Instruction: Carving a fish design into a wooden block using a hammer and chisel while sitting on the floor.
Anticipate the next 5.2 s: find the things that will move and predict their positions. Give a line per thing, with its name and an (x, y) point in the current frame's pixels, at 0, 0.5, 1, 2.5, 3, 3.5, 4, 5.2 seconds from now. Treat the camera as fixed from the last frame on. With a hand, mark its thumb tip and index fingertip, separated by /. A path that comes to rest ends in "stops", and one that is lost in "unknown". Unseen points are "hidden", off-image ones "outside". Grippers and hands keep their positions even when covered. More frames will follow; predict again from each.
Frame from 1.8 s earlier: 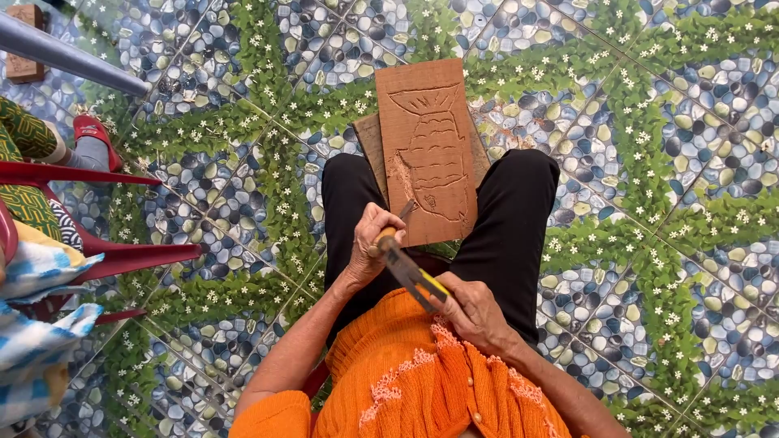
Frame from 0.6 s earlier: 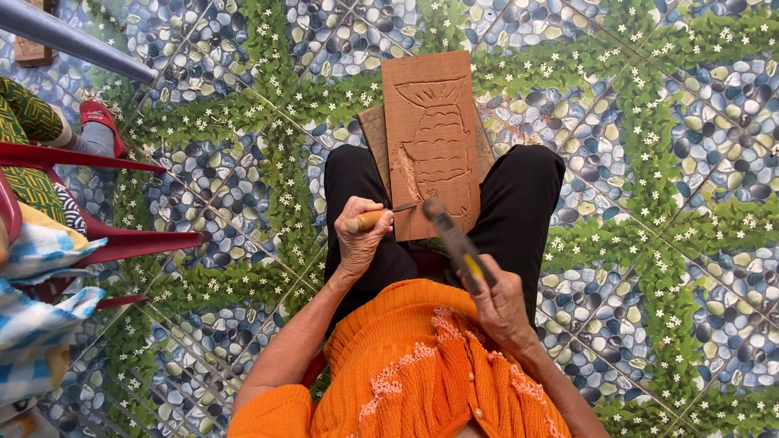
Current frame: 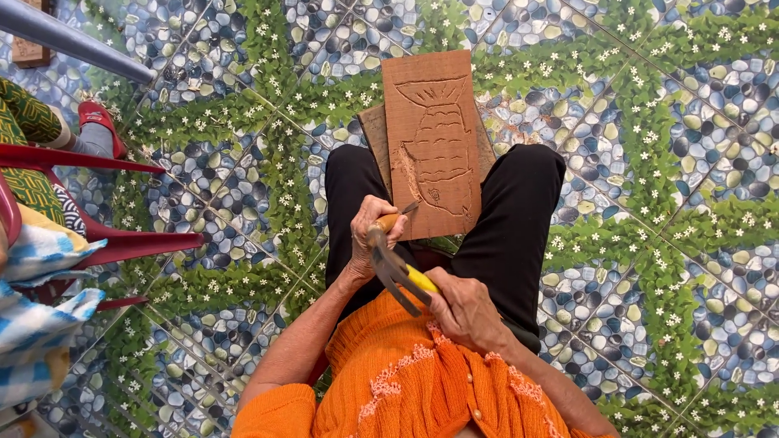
claw hammer with yellow and black handle: (419, 280) (418, 298) (414, 285) (417, 290) (472, 251) (462, 250) (450, 228) (476, 226)
wooden-handled chisel: (391, 220) (392, 223) (391, 218) (396, 213) (386, 204) (396, 197) (405, 190) (393, 195)
left hand: (407, 219)/(395, 213) (408, 219)/(399, 216) (412, 214)/(398, 212) (421, 208)/(414, 201) (414, 195)/(409, 199) (420, 195)/(416, 197) stops
right hand: (422, 290)/(421, 288) (419, 312)/(413, 290) (419, 296)/(418, 291) (422, 302)/(420, 293) (479, 256)/(460, 278) (468, 259)/(454, 262) (458, 239)/(462, 242) (481, 238)/(470, 260)

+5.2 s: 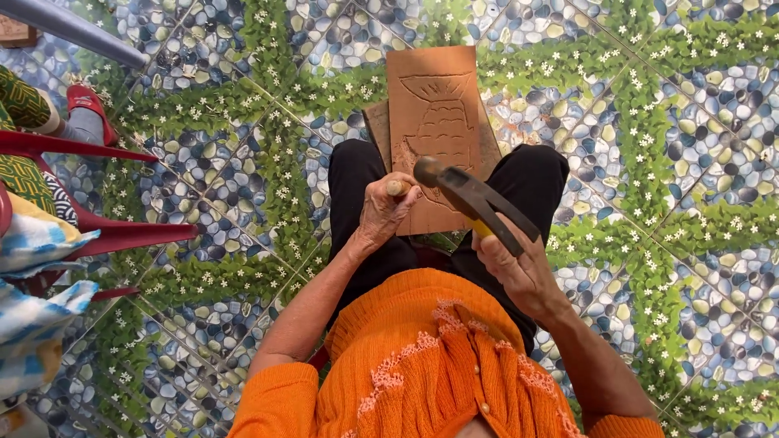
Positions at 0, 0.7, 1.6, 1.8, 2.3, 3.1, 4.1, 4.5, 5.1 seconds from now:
claw hammer with yellow and black handle: (483, 221) (480, 207) (503, 208) (517, 220) (458, 267) (532, 226) (515, 212) (512, 223) (539, 260)
wooden-handled chisel: (396, 189) (408, 189) (405, 185) (401, 189) (414, 203) (399, 192) (403, 221) (424, 236) (445, 233)
left hand: (421, 186)/(418, 186) (428, 184)/(421, 187) (432, 180)/(429, 183) (428, 184)/(426, 183) (434, 205)/(429, 199) (422, 177)/(418, 179) (425, 211)/(416, 206) (439, 223)/(434, 223) (455, 231)/(454, 223)
right hand: (489, 233)/(476, 255) (486, 233)/(468, 232) (506, 224)/(496, 244) (524, 232)/(501, 250) (467, 276)/(453, 274) (532, 243)/(511, 236) (506, 226)/(505, 233) (502, 238)/(502, 245) (529, 277)/(521, 276)

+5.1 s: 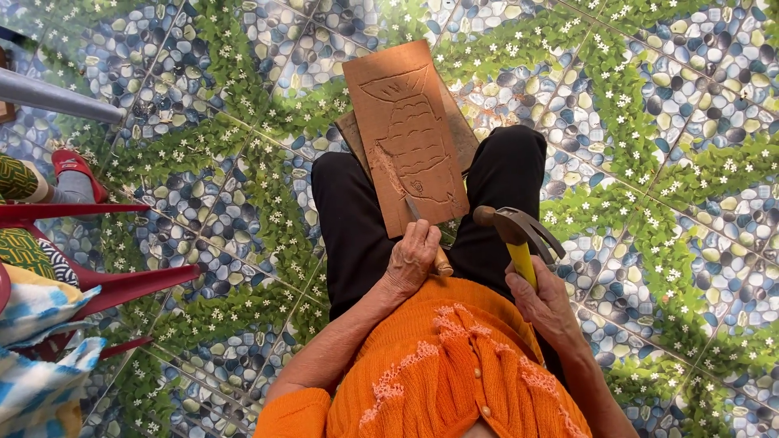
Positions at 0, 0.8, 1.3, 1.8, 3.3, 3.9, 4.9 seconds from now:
claw hammer with yellow and black handle: (520, 255) (541, 306) (514, 285) (550, 311) (471, 195) (473, 144) (588, 216)
wooden-handled chisel: (427, 241) (439, 227) (439, 227) (439, 228) (378, 234) (412, 222) (471, 183)
wooden board with carved fish: (405, 137) (405, 137) (405, 137) (405, 137) (390, 138) (386, 123) (387, 129)
left hand: (437, 238)/(433, 230) (439, 215)/(437, 217) (439, 215)/(437, 213) (439, 218)/(437, 219) (378, 230)/(376, 208) (408, 212)/(403, 190) (499, 201)/(494, 182)
right hand: (512, 274)/(506, 274) (520, 312)/(518, 311) (498, 296)/(499, 281) (525, 314)/(522, 316) (464, 210)/(462, 209) (460, 153)/(462, 154) (607, 216)/(563, 214)

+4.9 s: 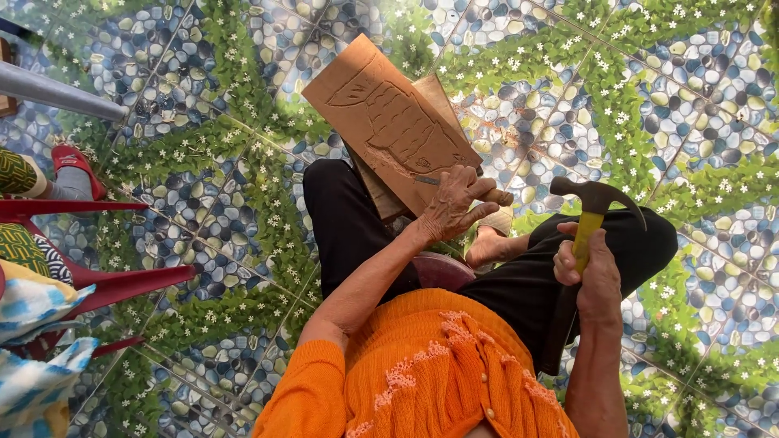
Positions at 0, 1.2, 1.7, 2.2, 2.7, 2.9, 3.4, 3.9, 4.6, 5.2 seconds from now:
claw hammer with yellow and black handle: (589, 227) (539, 266) (557, 253) (537, 232) (549, 241) (548, 241) (526, 236) (567, 256) (542, 230) (601, 240)
wooden-handled chisel: (471, 190) (465, 188) (463, 191) (457, 186) stops
left hand: (499, 209)/(495, 189) (490, 202)/(489, 186) (480, 204)/(484, 191) (476, 199)/(480, 188) (472, 201)/(477, 188) (469, 199)/(477, 191) (475, 201)/(478, 189) (472, 201)/(477, 189) (464, 196)/(472, 184) (460, 195)/(470, 185)
right hand: (608, 228)/(563, 225) (542, 279)/(514, 280) (565, 265)/(531, 266) (549, 242)/(519, 254) (558, 247)/(524, 257) (559, 249)/(524, 262) (534, 246)/(508, 261) (583, 260)/(544, 279) (556, 238)/(525, 262) (621, 247)/(568, 262)

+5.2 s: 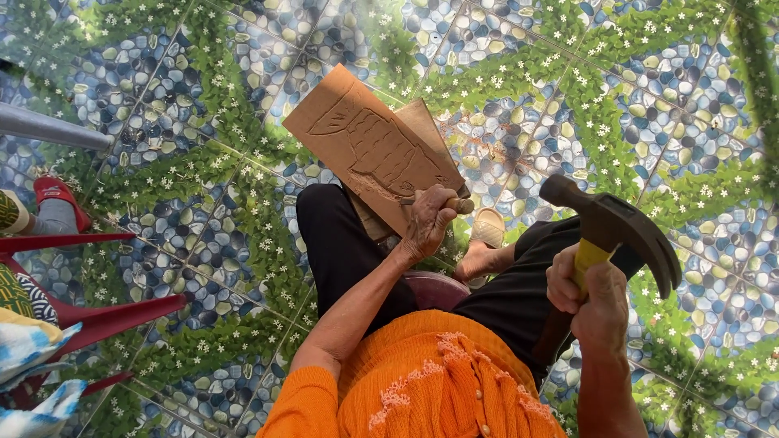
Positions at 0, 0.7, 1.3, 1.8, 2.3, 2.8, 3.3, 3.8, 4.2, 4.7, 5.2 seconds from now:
claw hammer with yellow and black handle: (593, 254) (503, 191) (462, 178) (464, 178) (469, 172) (469, 159) (476, 160) (477, 165) (467, 162) (480, 163) (478, 163)
wooden-handled chisel: (446, 203) (442, 206) (431, 201) (430, 202) (442, 202) (442, 195) (447, 194) (448, 198) (441, 196) (450, 196) (450, 196)
wooden board with carved fish: (375, 152) (375, 152) (375, 152) (368, 161) (369, 173) (368, 170) (372, 166) (370, 168) (370, 169) (372, 169) (378, 177)
left hand: (453, 214)/(462, 202) (448, 215)/(459, 204) (358, 129)/(342, 102) (320, 136)/(290, 116) (317, 161)/(283, 161) (316, 164)/(274, 166) (319, 161)/(276, 162) (317, 163)/(272, 160) (320, 163)/(275, 160) (317, 162)/(275, 162) (328, 180)/(285, 177)
right hand: (613, 261)/(562, 276) (474, 210)/(486, 197) (443, 193)/(451, 179) (432, 187)/(437, 184) (436, 191)/(444, 188) (446, 175)/(455, 178) (456, 174)/(463, 178) (456, 177)/(463, 182) (444, 173)/(451, 178) (457, 172)/(465, 179) (454, 172)/(462, 177)

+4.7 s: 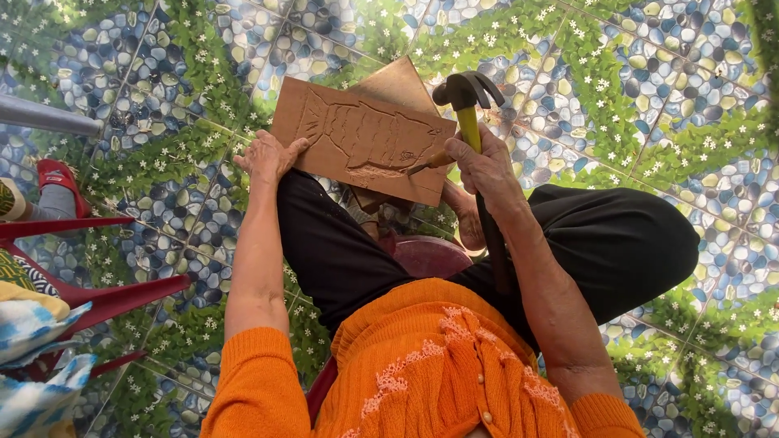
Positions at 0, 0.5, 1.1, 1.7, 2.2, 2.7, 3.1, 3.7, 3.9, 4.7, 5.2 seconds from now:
claw hammer with yellow and black handle: (467, 124) (466, 125) (470, 124) (477, 126) (474, 134) (491, 132) (475, 147) (472, 144) (467, 147) (479, 145) (472, 146)
wooden-handled chisel: (438, 161) (439, 161) (442, 161) (446, 163) (453, 163) (460, 163) (450, 178) stops
wooden board with carved fish: (363, 142) (369, 150) (369, 154) (374, 153) (374, 153) (382, 147) (371, 169) (367, 172) (369, 172) (370, 172) (362, 171)
left hand: (308, 139)/(266, 143) (320, 156)/(276, 157) (310, 180)/(280, 181) (367, 162)/(351, 113) (473, 181)/(471, 183) (381, 133)/(371, 102) (369, 153)/(351, 128) (365, 157)/(346, 132) (367, 157)/(348, 132) (369, 156)/(353, 127) (459, 194)/(463, 173)
right hand: (444, 135)/(453, 142) (441, 135)/(451, 140) (447, 137)/(459, 141) (454, 135)/(463, 140) (451, 151)/(458, 148) (471, 145)/(475, 147) (459, 161)/(463, 161) (456, 158)/(461, 160) (452, 160)/(457, 161) (466, 153)/(468, 159) (457, 164)/(458, 161)

